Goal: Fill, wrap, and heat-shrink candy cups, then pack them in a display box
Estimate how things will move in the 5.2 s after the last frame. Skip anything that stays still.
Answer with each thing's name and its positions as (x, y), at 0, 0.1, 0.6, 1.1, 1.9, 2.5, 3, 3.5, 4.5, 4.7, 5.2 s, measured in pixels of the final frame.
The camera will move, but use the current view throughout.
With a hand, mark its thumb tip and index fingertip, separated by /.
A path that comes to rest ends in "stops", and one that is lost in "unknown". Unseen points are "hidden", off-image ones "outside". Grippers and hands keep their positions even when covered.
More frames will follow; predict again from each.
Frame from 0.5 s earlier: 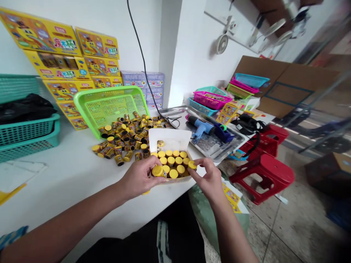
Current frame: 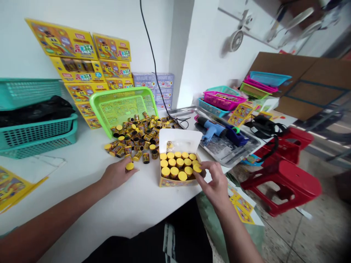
yellow cardboard display box: (180, 165) (180, 165) (181, 165) (181, 168) (181, 170) (181, 169) (177, 169) (169, 166) (175, 169) stops
left hand: (137, 169)/(132, 167) (136, 163)/(131, 160) (159, 154)/(163, 152) (168, 162)/(169, 154) (176, 178)/(179, 159) (176, 184)/(178, 160) (175, 184)/(175, 159) (170, 186)/(171, 156) (173, 189)/(174, 157) (173, 188)/(173, 159) (171, 182)/(172, 159)
right hand: (199, 173)/(202, 171) (198, 175)/(200, 174) (199, 157)/(194, 154) (196, 161)/(196, 156) (191, 180)/(190, 162) (195, 175)/(191, 164) (174, 179)/(171, 164) (174, 174)/(168, 164) (189, 175)/(183, 167) (190, 176)/(184, 168) (190, 176)/(184, 171)

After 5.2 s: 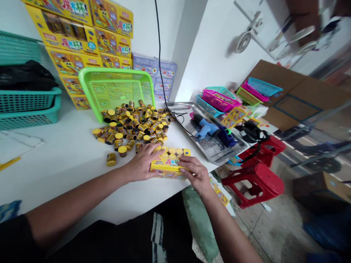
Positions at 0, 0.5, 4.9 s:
yellow cardboard display box: (169, 161) (171, 162) (174, 156)
left hand: (161, 174)/(165, 152) (161, 173)/(167, 156) (169, 168)/(175, 168)
right hand: (181, 170)/(176, 165) (186, 169)/(184, 163) (228, 140)/(228, 143)

